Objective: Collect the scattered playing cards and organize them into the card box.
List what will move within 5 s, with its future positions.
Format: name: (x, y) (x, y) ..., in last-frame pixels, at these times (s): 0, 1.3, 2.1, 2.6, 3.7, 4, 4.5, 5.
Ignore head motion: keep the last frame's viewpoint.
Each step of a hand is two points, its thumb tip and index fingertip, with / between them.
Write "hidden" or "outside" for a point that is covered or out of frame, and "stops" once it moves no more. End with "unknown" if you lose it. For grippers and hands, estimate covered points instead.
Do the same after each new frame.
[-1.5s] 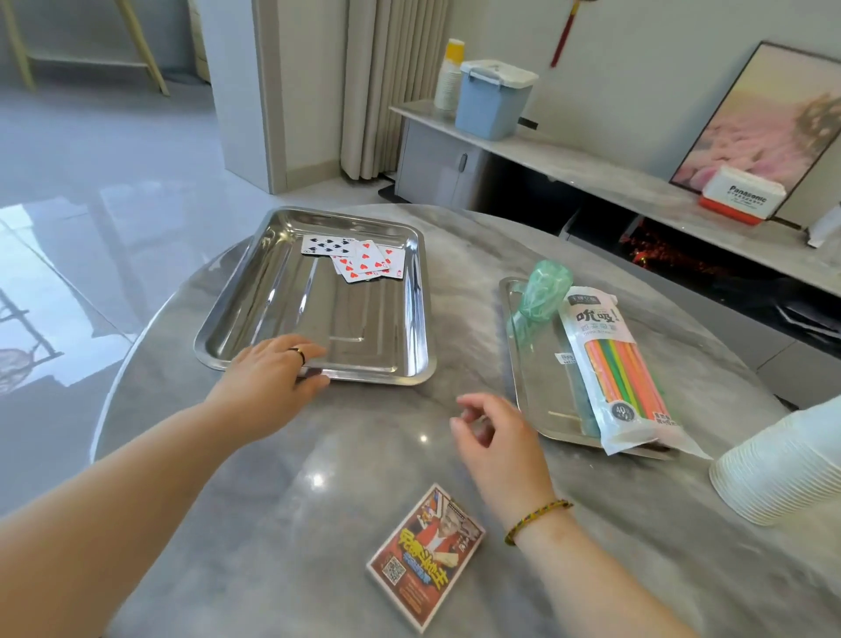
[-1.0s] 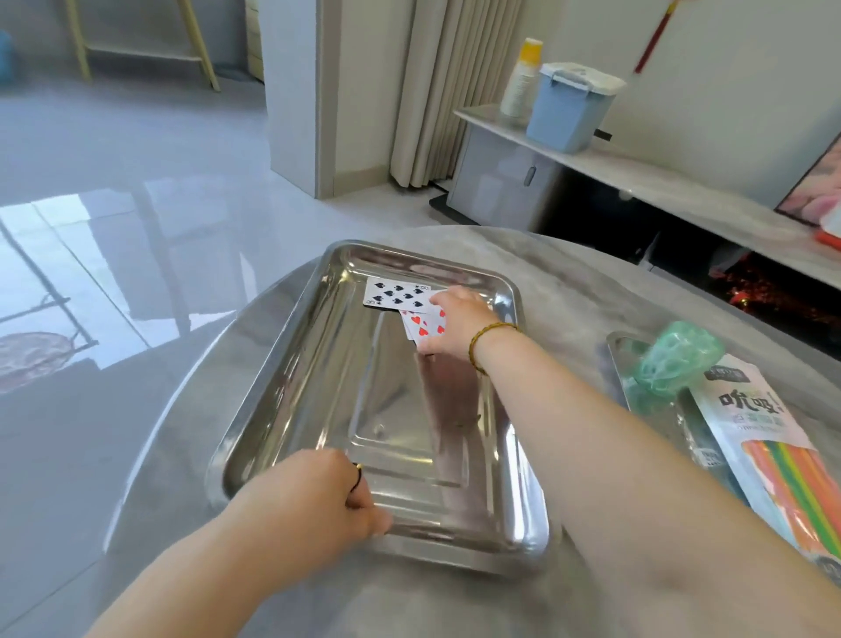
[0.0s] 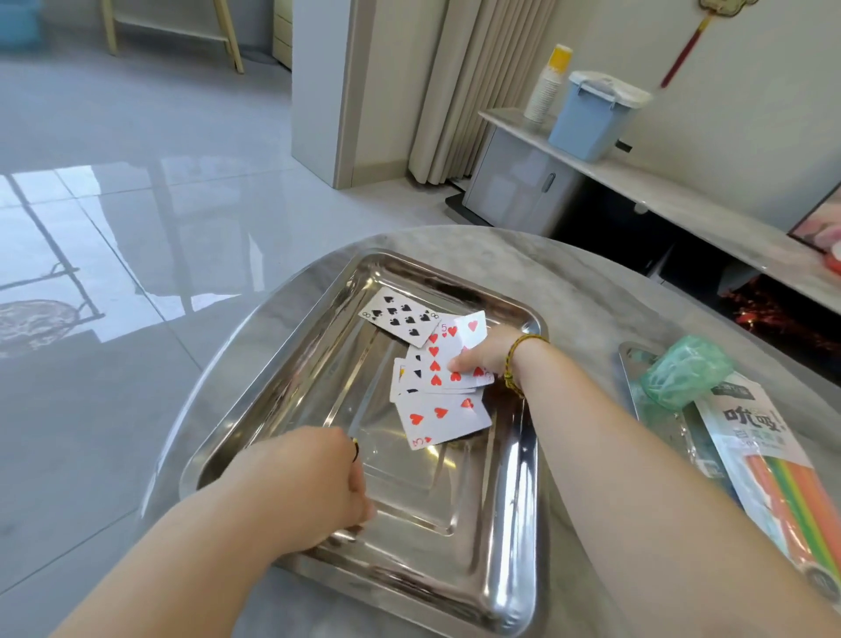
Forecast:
playing cards: (438, 367) (272, 346) (337, 381) (330, 366) (630, 637) outside outside outside
left hand: (379, 491)/(371, 486) (279, 336)/(271, 347) (354, 342)/(368, 356) (338, 358)/(336, 355) (582, 512)/(608, 533) outside outside outside
right hand: (447, 368)/(456, 357) (409, 344)/(443, 342) (358, 391)/(370, 392) (401, 449)/(435, 389) (563, 509)/(559, 529) outside outside outside

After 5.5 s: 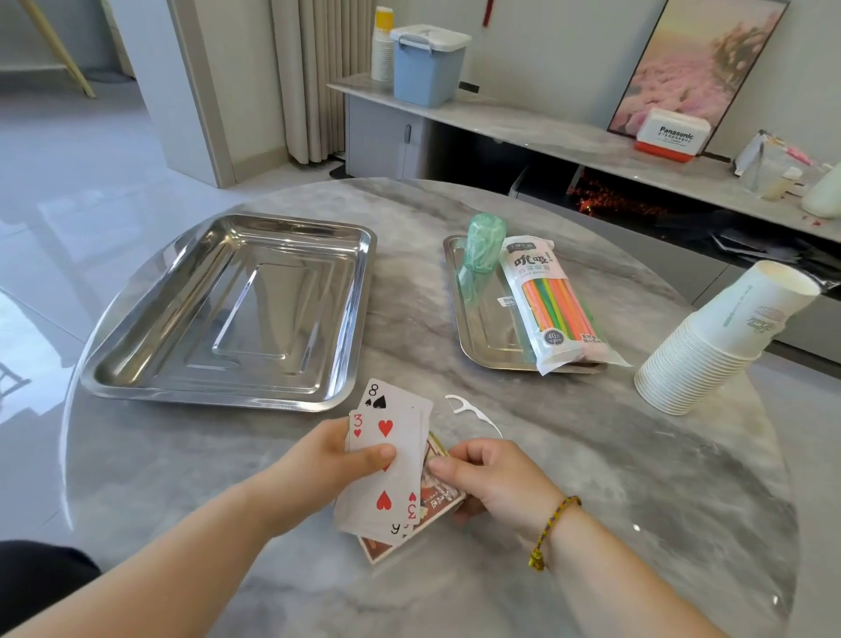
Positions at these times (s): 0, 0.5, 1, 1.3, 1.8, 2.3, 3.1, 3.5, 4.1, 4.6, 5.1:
playing cards: (386, 463) (375, 439) (377, 419) (450, 456) (529, 489) (509, 450) (485, 469) (480, 443) (475, 457) (474, 458) (480, 480)
red card box: (423, 500) (416, 480) (406, 482) (420, 490) (464, 518) (464, 518) (430, 488) (415, 449) (409, 438) (410, 438) (417, 452)
left hand: (408, 449)/(406, 444) (406, 451)/(400, 427) (381, 413)/(389, 414) (449, 449)/(450, 452) (558, 505)/(547, 463) (483, 468)/(493, 474) (420, 506)/(421, 407) (409, 491)/(415, 399) (407, 488)/(416, 390) (406, 499)/(413, 404) (399, 520)/(431, 431)
right hand: (420, 459)/(434, 476) (441, 408)/(440, 410) (443, 438)/(436, 446) (502, 386)/(476, 391) (542, 438)/(528, 452) (526, 465)/(520, 443) (496, 473)/(488, 471) (493, 448)/(489, 438) (493, 462)/(483, 449) (494, 465)/(483, 454) (499, 480)/(498, 474)

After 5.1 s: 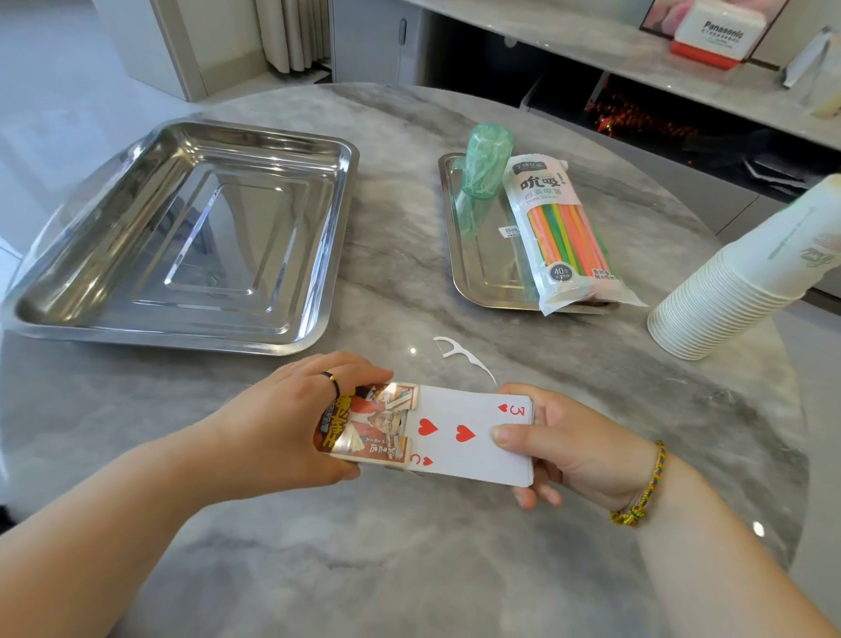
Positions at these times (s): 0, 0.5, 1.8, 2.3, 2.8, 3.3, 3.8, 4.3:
playing cards: (468, 434) (474, 418) (434, 377) (430, 377) (439, 382) (445, 393) hidden hidden
red card box: (367, 424) (380, 430) (399, 391) (395, 395) (408, 400) (415, 419) (423, 438) (419, 437)
left hand: (370, 481)/(412, 379) (390, 492)/(421, 377) (424, 455)/(410, 343) (413, 447)/(403, 342) (421, 457)/(419, 346) (427, 478)/(431, 369) (429, 490)/(437, 370) (426, 481)/(432, 369)
right hand: (490, 436)/(489, 428) (484, 402)/(482, 398) (463, 375)/(451, 354) (424, 413)/(423, 355) (456, 370)/(475, 327) (451, 387)/(459, 349) (457, 390)/(433, 353) (454, 381)/(439, 357)

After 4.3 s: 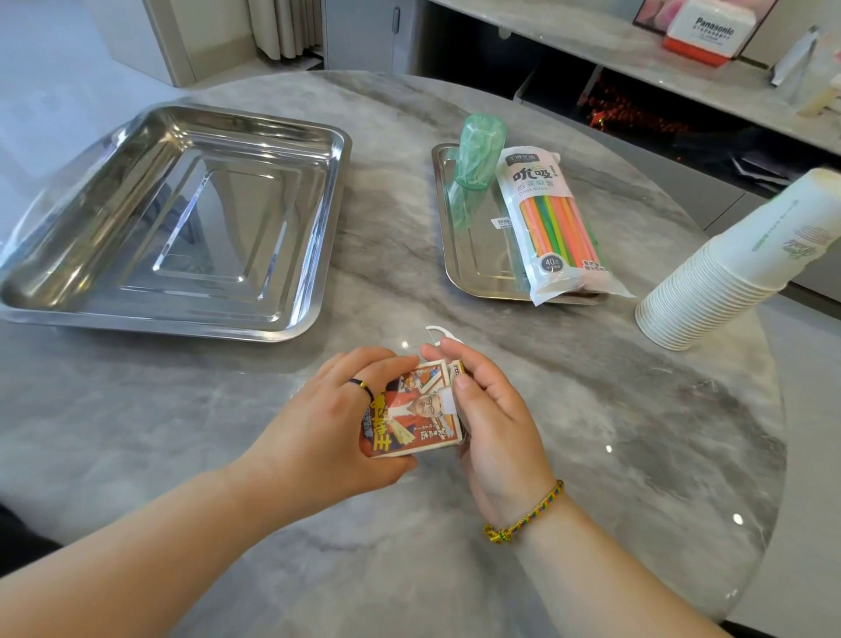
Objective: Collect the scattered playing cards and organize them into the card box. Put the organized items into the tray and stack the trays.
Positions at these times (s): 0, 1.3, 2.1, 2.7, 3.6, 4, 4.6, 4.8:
red card box: (411, 410) (410, 407) (405, 408) (400, 403) (496, 252) (488, 255) stops
left hand: (417, 464)/(424, 355) (413, 452)/(425, 350) (424, 452)/(425, 384) (418, 406)/(417, 347) (494, 252)/(473, 228) (470, 258)/(465, 235) (391, 279)/(385, 271) (399, 289)/(393, 298)
right hand: (446, 368)/(431, 343) (427, 400)/(420, 347) (425, 372)/(399, 347) (431, 378)/(415, 341) (516, 351)/(508, 316) (514, 351)/(504, 314) (488, 237)/(515, 199) (469, 151)/(493, 103)

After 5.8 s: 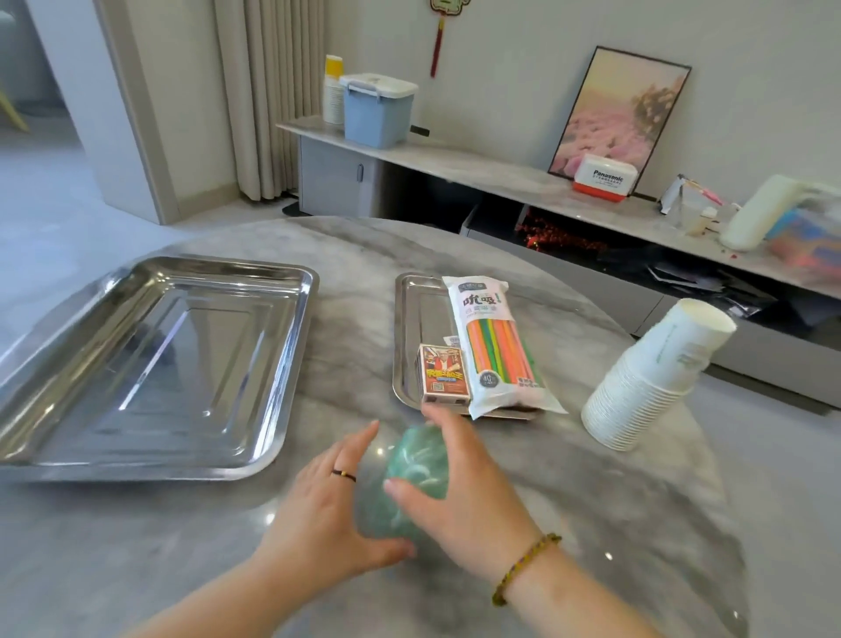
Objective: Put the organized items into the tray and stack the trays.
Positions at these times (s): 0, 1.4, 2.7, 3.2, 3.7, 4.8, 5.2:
green floss pick container: (401, 493) (323, 479) (332, 460) (346, 496) (353, 501) (363, 515) (358, 520)
green translucent lid: (422, 458) (415, 521) (417, 532) stops
white floss pick: (416, 461) (416, 461) (425, 432) (400, 473) (389, 512) (394, 530) (384, 498)
left hand: (415, 552)/(394, 409) (368, 539)/(323, 443) (353, 493)/(309, 420) (368, 535)/(342, 470) (383, 546)/(351, 471) (385, 582)/(370, 486) (381, 562)/(363, 469)
right hand: (378, 470)/(408, 387) (401, 545)/(393, 500) (426, 426)/(418, 428) (372, 477)/(372, 500) (380, 489)/(390, 498) (389, 496)/(397, 491) (386, 487)/(409, 497)

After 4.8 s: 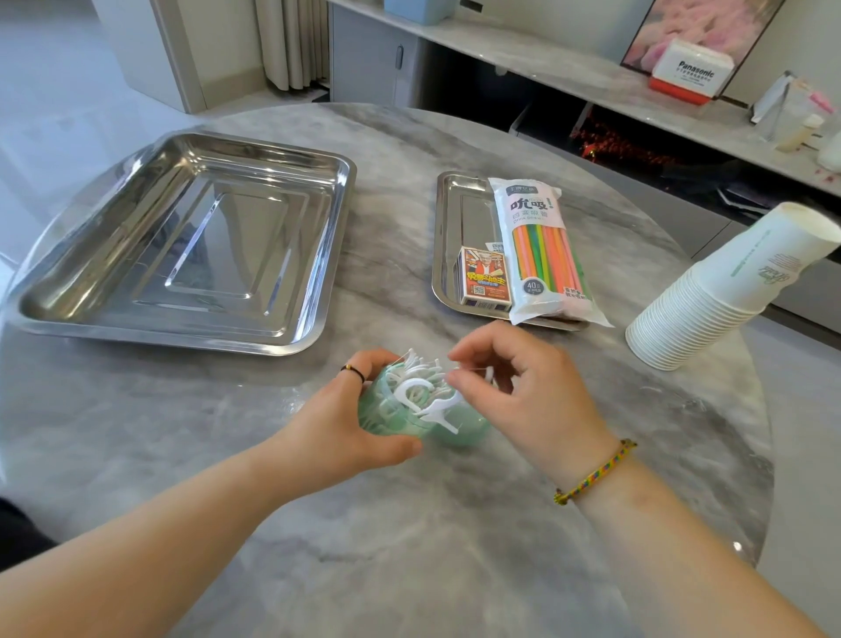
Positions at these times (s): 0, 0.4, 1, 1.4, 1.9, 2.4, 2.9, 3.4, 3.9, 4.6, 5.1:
green floss pick container: (401, 401) (394, 405) (401, 403) (401, 398) (384, 383) (392, 403) (385, 403) (375, 402) (381, 407) (379, 389) (383, 393)
green translucent lid: (461, 421) (461, 421) (461, 421) (461, 421) (454, 403) (435, 360) (433, 377) (423, 383) (427, 394) (436, 378) (446, 386)
white floss pick: (440, 409) (428, 381) (429, 409) (439, 409) (425, 382) hidden hidden hidden hidden hidden hidden
left hand: (427, 454)/(414, 370) (425, 437)/(406, 355) (431, 461)/(413, 368) (427, 445)/(406, 369) (418, 417)/(388, 347) (415, 420)/(407, 355) (416, 450)/(421, 361) (414, 446)/(416, 359) (423, 458)/(414, 344) (413, 359)/(396, 381) (418, 392)/(392, 359)
right hand: (437, 377)/(448, 370) (431, 371)/(457, 381) (416, 373)/(442, 396) (437, 353)/(447, 358) (436, 424)/(435, 353) (414, 389)/(433, 322) (423, 409)/(422, 339) (418, 422)/(412, 334) (403, 421)/(399, 355) (404, 412)/(411, 330) (438, 371)/(416, 346)

